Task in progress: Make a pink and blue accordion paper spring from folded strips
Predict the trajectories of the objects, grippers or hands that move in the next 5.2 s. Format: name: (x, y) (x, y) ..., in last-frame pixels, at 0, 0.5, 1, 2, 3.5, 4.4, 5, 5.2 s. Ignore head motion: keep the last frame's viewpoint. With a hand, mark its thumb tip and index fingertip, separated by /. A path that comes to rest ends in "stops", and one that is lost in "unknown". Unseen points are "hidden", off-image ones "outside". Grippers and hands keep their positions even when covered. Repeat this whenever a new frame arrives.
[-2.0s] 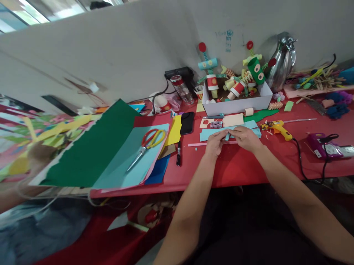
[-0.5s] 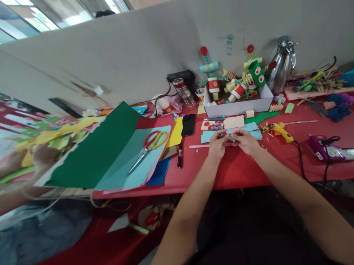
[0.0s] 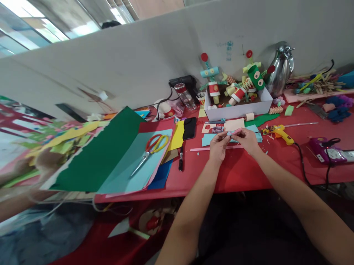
right hand: (230, 136)/(233, 136) (230, 136)/(235, 138) (230, 137)/(231, 138) (230, 139)/(227, 138) (231, 133)/(234, 138) (231, 136)/(231, 140) (231, 139)/(225, 135) (231, 140)/(226, 136)

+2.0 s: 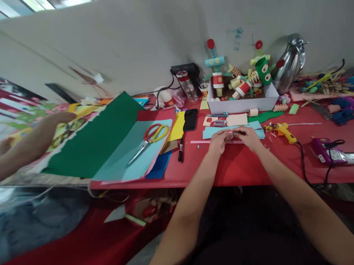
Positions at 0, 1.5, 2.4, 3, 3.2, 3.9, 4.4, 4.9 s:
right hand: (233, 134)/(229, 133) (234, 128)/(237, 133) (233, 131)/(234, 135) (233, 134)/(228, 130) (233, 135)/(228, 131) (234, 130)/(233, 128) (233, 133)/(234, 127) (234, 131)/(237, 130)

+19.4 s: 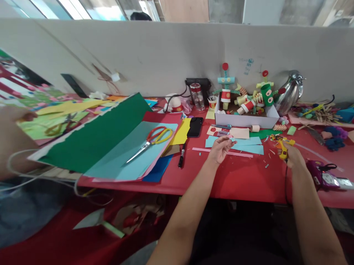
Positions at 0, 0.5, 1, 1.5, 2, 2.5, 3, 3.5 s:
pink and blue folded paper spring: (232, 140) (231, 142) (236, 143) (239, 146) (240, 147) (238, 149) stops
left hand: (232, 141)/(228, 138) (233, 141)/(226, 138) (237, 144)/(230, 140) (240, 147)/(233, 143) (242, 147)/(233, 144) (238, 149)/(233, 145) (237, 148)/(233, 146) (236, 145)/(234, 143)
right hand: (279, 138)/(282, 142) (281, 145)/(284, 149) (237, 143)/(239, 142) (241, 145)/(239, 144) (240, 146)/(238, 145) (240, 147)/(237, 148) (243, 150)/(234, 150) (240, 147)/(234, 145)

